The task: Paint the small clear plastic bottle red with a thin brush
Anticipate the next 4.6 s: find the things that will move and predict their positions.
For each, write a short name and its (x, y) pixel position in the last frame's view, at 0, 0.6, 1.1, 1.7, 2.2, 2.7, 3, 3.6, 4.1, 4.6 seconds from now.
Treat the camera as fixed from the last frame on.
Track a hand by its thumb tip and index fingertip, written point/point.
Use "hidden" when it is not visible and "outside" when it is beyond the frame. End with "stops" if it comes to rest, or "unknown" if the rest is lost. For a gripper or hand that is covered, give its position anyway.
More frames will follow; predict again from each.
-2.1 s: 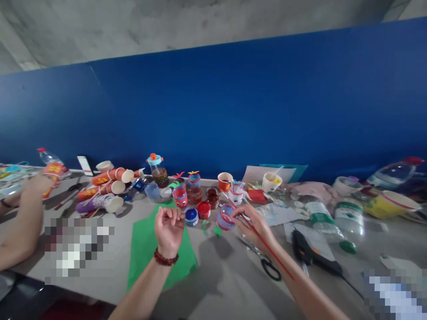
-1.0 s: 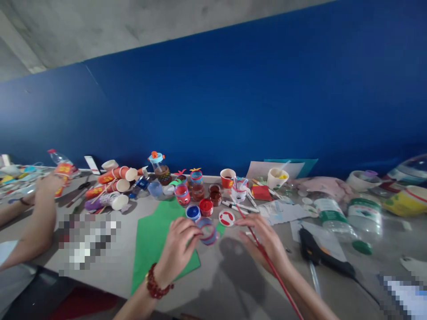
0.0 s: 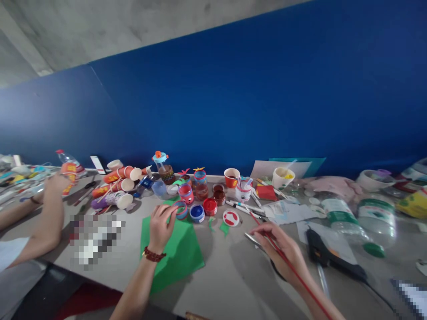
thin red paintbrush: (292, 268) (327, 231) (301, 232) (300, 234) (303, 240) (305, 245) (305, 244) (298, 250) (293, 260) (295, 266)
brown-painted cut bottle: (201, 192) (201, 192) (201, 192) (201, 192) (201, 192) (203, 193) (204, 192) (225, 207) (241, 218) (242, 221)
left hand: (176, 211)/(179, 209) (252, 277)/(235, 275) (250, 277)/(239, 271) (244, 267)/(246, 268) (174, 212)/(179, 218) (203, 189)/(203, 191) (204, 188)/(204, 194) (211, 195)/(212, 203) (219, 214)/(223, 219) (224, 218)/(226, 223)
right hand: (257, 233)/(255, 235) (279, 197)/(268, 205) (260, 201)/(261, 208) (265, 203)/(265, 203) (265, 210)/(265, 210) (269, 217)/(267, 216) (273, 217)/(270, 217) (270, 221)/(263, 221) (259, 231)/(266, 231) (258, 233)/(267, 235)

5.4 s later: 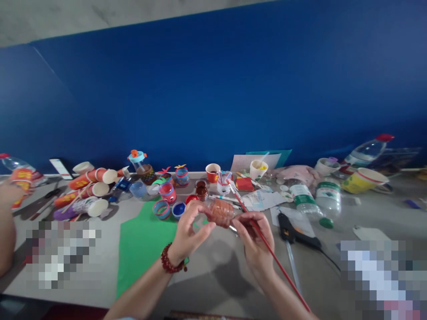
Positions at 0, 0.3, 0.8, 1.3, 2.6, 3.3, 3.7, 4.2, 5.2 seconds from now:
thin red paintbrush: (268, 246) (267, 247) (267, 248) (263, 244) (263, 244) (263, 236) (270, 238) (272, 240) (247, 235)
brown-painted cut bottle: (221, 212) (221, 211) (221, 212) (217, 210) (186, 189) stops
clear cut bottle with pale blue band: (139, 188) (139, 188) (139, 188) (139, 188) (139, 188) (139, 188) (139, 188) (132, 187) (217, 217)
left hand: (212, 221)/(210, 218) (213, 221)/(209, 220) (216, 223)/(210, 220) (197, 208)/(199, 216) (183, 188)/(183, 199) (217, 223)/(216, 241) (137, 185)/(140, 183) (134, 187)/(135, 189) (215, 232)/(206, 200)
right hand: (236, 220)/(243, 221) (236, 220)/(243, 221) (235, 222)/(242, 222) (235, 220)/(240, 219) (246, 217)/(237, 220) (245, 215)/(242, 227) (249, 216)/(247, 224) (248, 216)/(245, 223) (227, 230)/(234, 209)

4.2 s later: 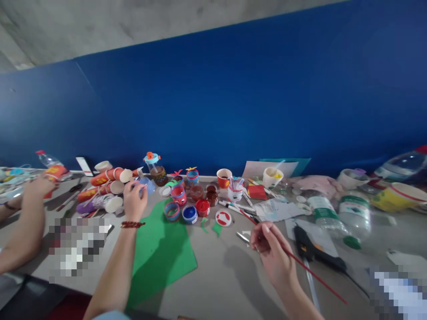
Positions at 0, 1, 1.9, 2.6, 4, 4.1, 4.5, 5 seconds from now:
thin red paintbrush: (290, 254) (260, 246) (263, 248) (262, 246) (275, 250) (276, 250) (292, 249) (301, 239)
clear cut bottle with pale blue band: (146, 187) (229, 223) (236, 232) (236, 230) (234, 227) (234, 227) (236, 229) (231, 232)
left hand: (148, 187)/(149, 189) (227, 239)/(218, 204) (240, 260)/(227, 215) (240, 254)/(227, 214) (238, 249)/(224, 214) (237, 249)/(223, 214) (239, 249)/(229, 214) (233, 250)/(225, 214)
right hand: (263, 226)/(259, 233) (239, 238)/(247, 217) (244, 242)/(251, 220) (241, 240)/(251, 221) (270, 234)/(259, 224) (271, 235)/(260, 223) (273, 232)/(266, 219) (288, 232)/(281, 233)

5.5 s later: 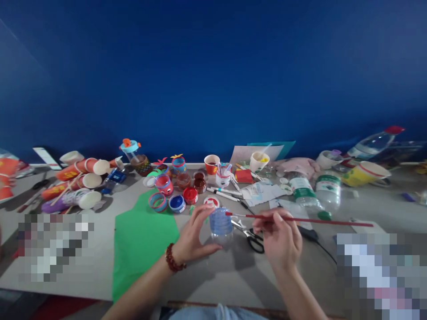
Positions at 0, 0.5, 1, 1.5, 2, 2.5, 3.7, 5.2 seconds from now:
thin red paintbrush: (297, 220) (294, 217) (294, 216) (291, 215) (289, 215) (284, 213) (283, 211) (258, 250)
left hand: (222, 249)/(214, 209) (222, 252)/(214, 211) (222, 253)/(213, 210) (221, 252)/(212, 211) (221, 253)/(212, 211) (220, 255)/(212, 212) (220, 262)/(210, 213) (207, 265)/(201, 210)
right hand: (275, 212)/(267, 219) (269, 211)/(262, 218) (272, 210)/(265, 217) (272, 208)/(266, 215) (271, 207)/(266, 215) (271, 206)/(266, 214) (273, 204)/(269, 212) (239, 262)/(235, 208)

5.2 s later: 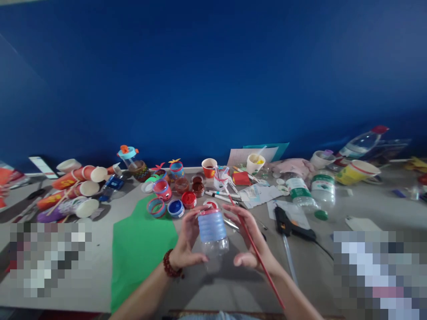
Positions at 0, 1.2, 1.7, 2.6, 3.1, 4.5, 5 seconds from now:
thin red paintbrush: (256, 251) (256, 251) (276, 233) (271, 229) (271, 225) (289, 222) (292, 224)
left hand: (206, 269)/(199, 213) (218, 259)/(209, 214) (219, 257)/(204, 214) (219, 259)/(204, 214) (219, 260)/(203, 214) (219, 264)/(199, 212) (217, 263)/(197, 210)
right hand: (237, 264)/(233, 210) (234, 248)/(232, 216) (268, 227)/(256, 223) (259, 221)/(252, 226) (257, 218)/(252, 225) (267, 215)/(262, 221) (269, 217)/(264, 221)

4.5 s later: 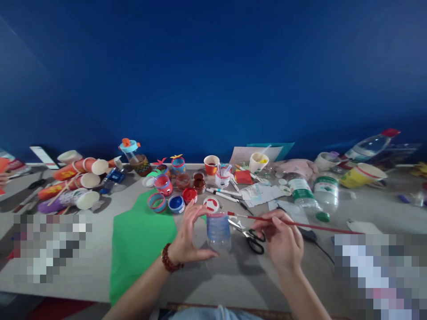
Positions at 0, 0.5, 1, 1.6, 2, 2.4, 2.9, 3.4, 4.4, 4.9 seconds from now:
thin red paintbrush: (294, 223) (296, 225) (276, 228) (276, 228) (278, 226) (286, 227) (287, 226) (287, 225) (261, 251) (254, 249)
left hand: (219, 261)/(201, 209) (217, 261)/(200, 207) (218, 263)/(201, 210) (217, 267)/(197, 208) (217, 266)/(198, 208) (217, 266)/(198, 208) (217, 267)/(197, 208) (216, 268)/(197, 209) (210, 266)/(193, 205) (214, 266)/(195, 204)
right hand: (270, 215)/(265, 221) (273, 217)/(267, 221) (264, 225)/(259, 225) (264, 225)/(259, 225) (264, 224)/(260, 224) (269, 225)/(266, 225) (269, 223)/(265, 223) (269, 221)/(265, 222) (241, 263)/(243, 209) (227, 255)/(233, 212)

